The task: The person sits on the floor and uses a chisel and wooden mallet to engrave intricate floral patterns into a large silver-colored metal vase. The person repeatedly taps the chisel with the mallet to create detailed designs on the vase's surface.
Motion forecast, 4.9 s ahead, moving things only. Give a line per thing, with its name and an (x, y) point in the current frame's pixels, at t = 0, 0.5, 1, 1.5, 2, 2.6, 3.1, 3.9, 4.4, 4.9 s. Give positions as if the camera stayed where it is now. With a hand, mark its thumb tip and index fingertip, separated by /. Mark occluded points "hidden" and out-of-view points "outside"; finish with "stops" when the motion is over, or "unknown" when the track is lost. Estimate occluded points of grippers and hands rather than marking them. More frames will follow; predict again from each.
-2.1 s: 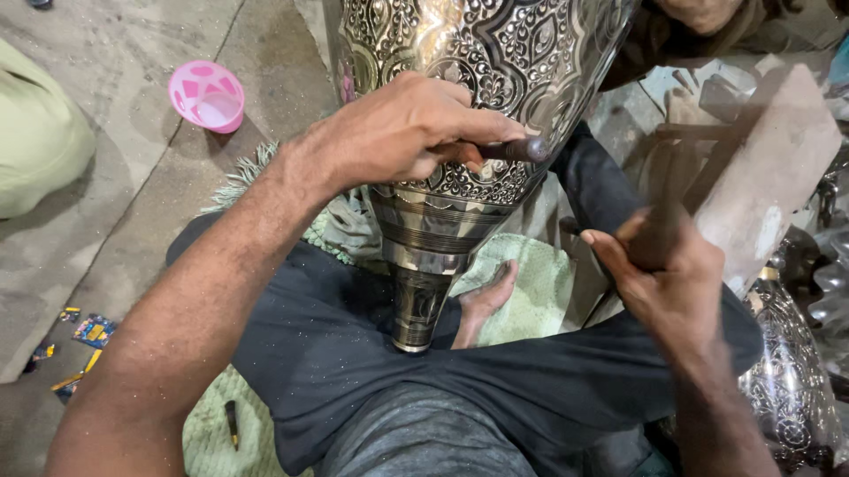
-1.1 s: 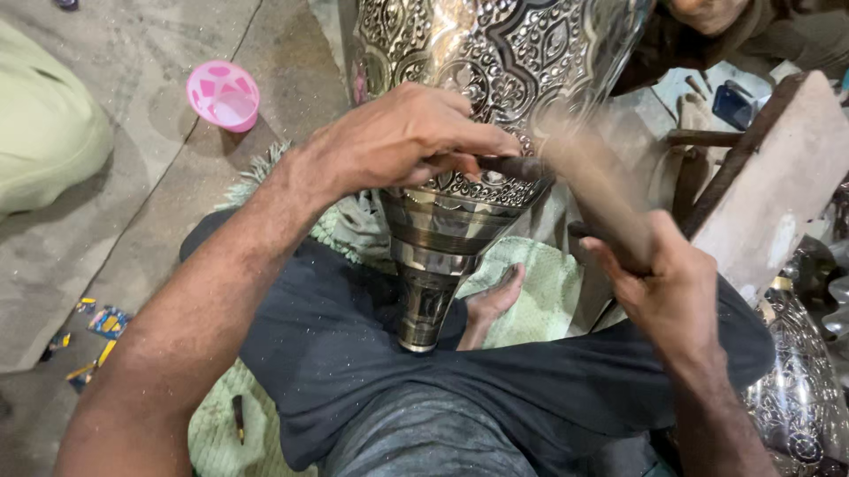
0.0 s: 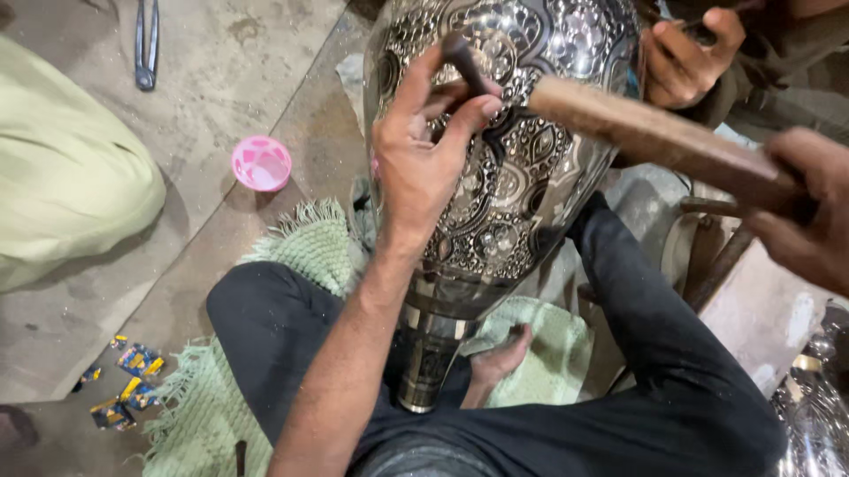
dark metal chisel: (468, 69) (532, 54) (532, 52) (556, 58) (560, 78) (569, 96) (560, 110) (569, 118) (553, 127) (544, 116)
wooden mallet stick: (670, 143) (690, 90) (783, 45) (723, 60) (675, 79) (704, 79) (650, 101) (685, 134) (638, 138) (773, 123)
left hand: (491, 107)/(456, 45) (525, 93)/(528, 14) (520, 101)/(518, 30) (535, 100)/(555, 30) (504, 107)/(566, 48) (533, 120)/(579, 67) (524, 129)/(574, 91) (515, 124)/(583, 94) (524, 139)/(567, 110) (517, 136)/(561, 97)
right hand: (744, 214)/(746, 167) (757, 162)/(778, 134) (744, 123)/(771, 93) (738, 125)/(759, 92) (731, 145)/(749, 138) (720, 164)/(747, 144) (695, 174)/(724, 148) (706, 194)/(722, 185) (675, 194)/(700, 170) (679, 200)/(706, 184)

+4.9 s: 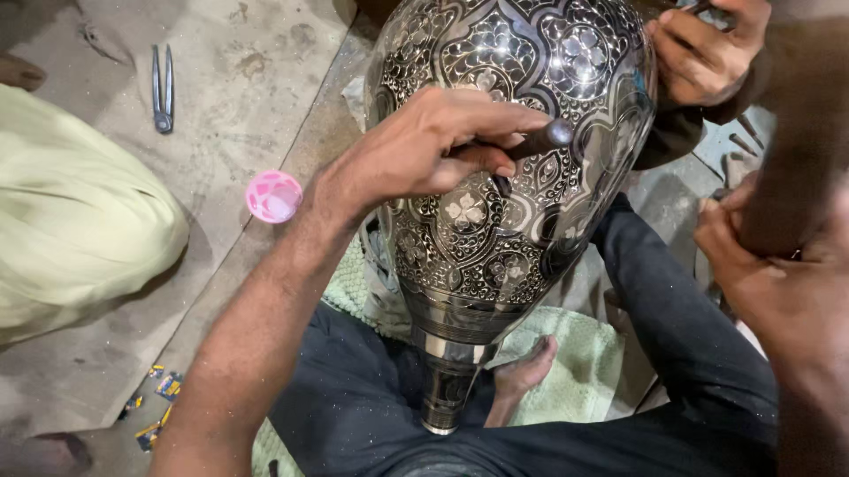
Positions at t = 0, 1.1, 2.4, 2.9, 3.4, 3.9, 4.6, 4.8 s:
dark metal chisel: (535, 142) (537, 84) (551, 112) (559, 127) (558, 135) (556, 143) (454, 77) (455, 111)
wooden mallet stick: (796, 139) (809, 100) (801, 162) (726, 124) (701, 155) (796, 171) (722, 120) (684, 137)
left hand: (509, 162)/(549, 123) (511, 123)/(538, 53) (531, 144)/(561, 83) (533, 151)/(569, 102) (528, 158)/(572, 117) (524, 165)/(568, 120) (469, 117)/(440, 57) (477, 138)/(443, 84)
right hand: (690, 223)/(720, 205) (691, 255)/(707, 225) (704, 252)/(714, 207) (703, 241)/(725, 220) (701, 223)/(732, 221) (690, 242)/(730, 228) (713, 243)/(754, 200) (746, 209)/(777, 164)

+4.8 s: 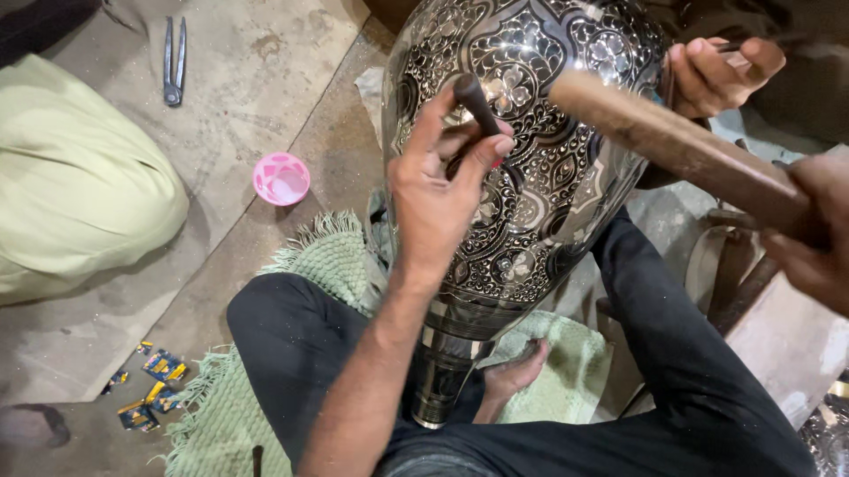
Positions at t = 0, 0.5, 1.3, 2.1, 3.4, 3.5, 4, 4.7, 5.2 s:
dark metal chisel: (479, 109) (475, 126) (484, 135) (494, 143) (483, 141) (479, 142) (495, 129) (440, 149) (451, 164)
wooden mallet stick: (690, 152) (728, 30) (609, 93) (625, 103) (657, 91) (804, 65) (714, 68) (627, 101) (577, 100)
left hand: (500, 138)/(470, 80) (494, 143)/(469, 105) (493, 144)/(485, 126) (496, 149)/(488, 118) (493, 160)/(476, 120) (492, 161)/(470, 119) (498, 158)/(490, 118) (474, 166)/(446, 140) (481, 168)/(457, 145)
right hand: (744, 226)/(777, 185) (734, 151)/(766, 97) (733, 127)/(758, 87) (759, 130)/(782, 102) (753, 160)/(758, 135) (747, 157)/(754, 131) (721, 147)/(733, 115) (711, 163)/(728, 125) (703, 136)/(702, 113)

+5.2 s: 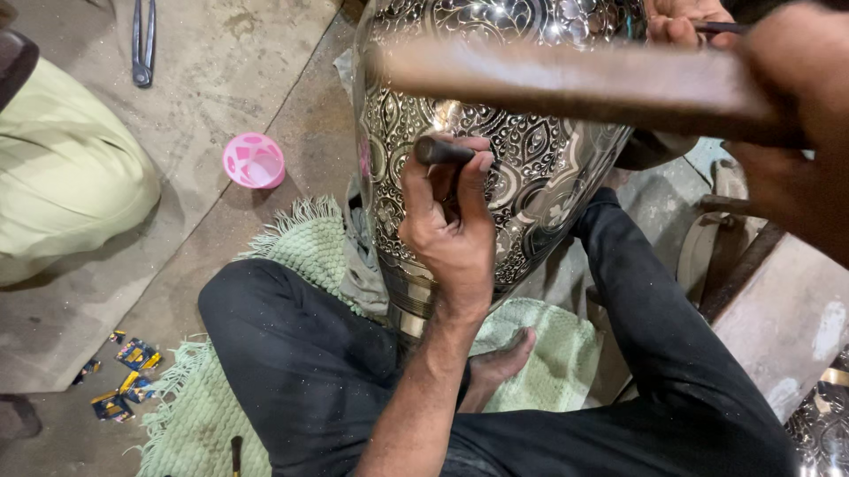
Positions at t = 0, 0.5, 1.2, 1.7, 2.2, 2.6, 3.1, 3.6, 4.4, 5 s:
dark metal chisel: (446, 152) (453, 198) (454, 196) (456, 202) (461, 174) (465, 176) (471, 179) (483, 139) (487, 157) (431, 143)
wooden mallet stick: (584, 82) (474, 147) (447, 133) (497, 152) (519, 122) (559, 133) (583, 128) (759, 93) (599, 110) (627, 79)
left hand: (478, 157)/(452, 132) (473, 168)/(457, 155) (472, 168)/(462, 158) (477, 172)/(475, 160) (479, 174)/(446, 176) (485, 171)/(480, 162) (492, 158)/(489, 150) (503, 158)/(480, 116) (501, 157)/(498, 141) (469, 149)/(434, 114)
right hand: (721, 121)/(721, 96) (662, 114)/(662, 107) (679, 120)/(681, 97) (706, 154)/(695, 117) (733, 153)/(724, 120) (739, 148)/(739, 130) (746, 154)/(763, 126) (744, 158)/(753, 151) (764, 178)/(781, 145) (752, 125)/(770, 114)

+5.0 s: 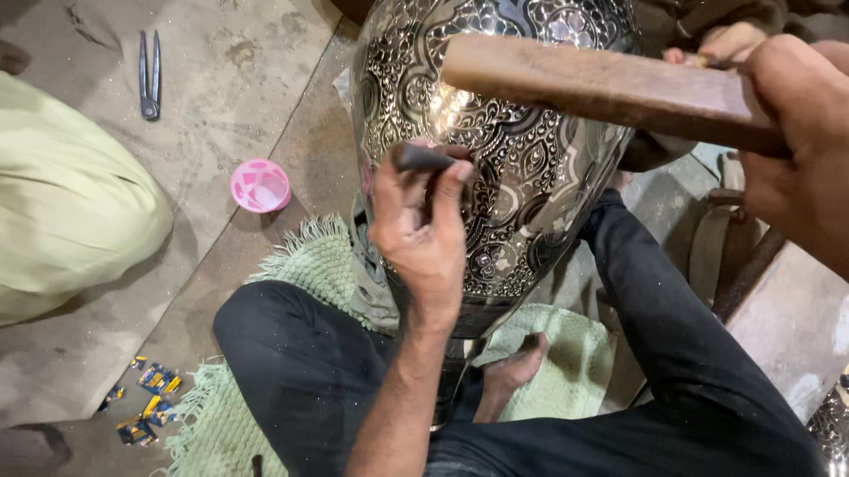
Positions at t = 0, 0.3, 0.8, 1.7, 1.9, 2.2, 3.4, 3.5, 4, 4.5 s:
dark metal chisel: (424, 159) (433, 127) (425, 127) (439, 131) (451, 140) (442, 130) (467, 146) (462, 135) (456, 159) (433, 162)
wooden mallet stick: (610, 87) (616, 101) (652, 7) (476, 59) (533, 81) (485, 55) (544, 100) (555, 31) (556, 118) (573, 102)
left hand: (462, 162)/(426, 131) (462, 149)/(426, 106) (445, 144)/(422, 112) (461, 150)/(440, 123) (455, 149)/(455, 132) (458, 150)/(448, 121) (468, 156)/(468, 129) (473, 159)/(467, 128) (473, 153)/(474, 138) (463, 170)/(419, 138)
right hand: (733, 125)/(748, 114) (712, 106)/(746, 103) (689, 65)/(679, 42) (652, 81)/(658, 53) (671, 87)/(663, 45) (682, 95)/(678, 57) (678, 111)/(670, 54) (684, 112)/(689, 69) (693, 112)/(688, 80) (684, 105)/(669, 92)

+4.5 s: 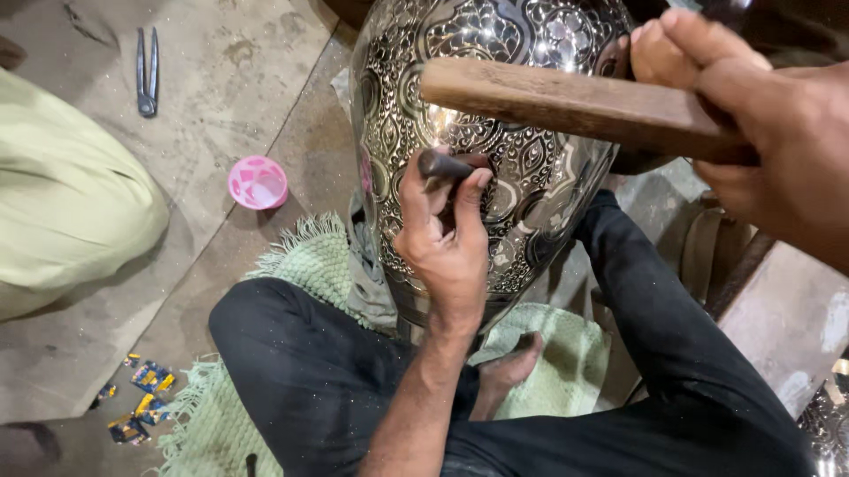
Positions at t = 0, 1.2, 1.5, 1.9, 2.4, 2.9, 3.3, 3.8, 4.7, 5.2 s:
dark metal chisel: (447, 167) (452, 196) (452, 205) (452, 223) (458, 197) (443, 195) (563, 114) (568, 137) (601, 189) (620, 198)
wooden mallet stick: (584, 107) (487, 148) (432, 149) (472, 172) (530, 153) (569, 166) (678, 206) (687, 304) (708, 243) (735, 219)
left hand: (476, 175)/(433, 144) (468, 188)/(449, 173) (468, 188)/(467, 186) (470, 191)/(474, 190) (478, 183)/(467, 173) (469, 179)/(459, 159) (570, 153)/(560, 91) (556, 175)/(560, 116) (563, 204)/(613, 171) (591, 219)/(634, 179)
right hand: (694, 110)/(680, 97) (657, 156)/(649, 120) (664, 125)/(652, 108) (696, 126)/(680, 110) (701, 144)/(692, 128) (736, 220)/(738, 191) (699, 307)/(726, 260) (649, 386)/(649, 351) (686, 336)/(712, 322) (690, 291)/(708, 266)

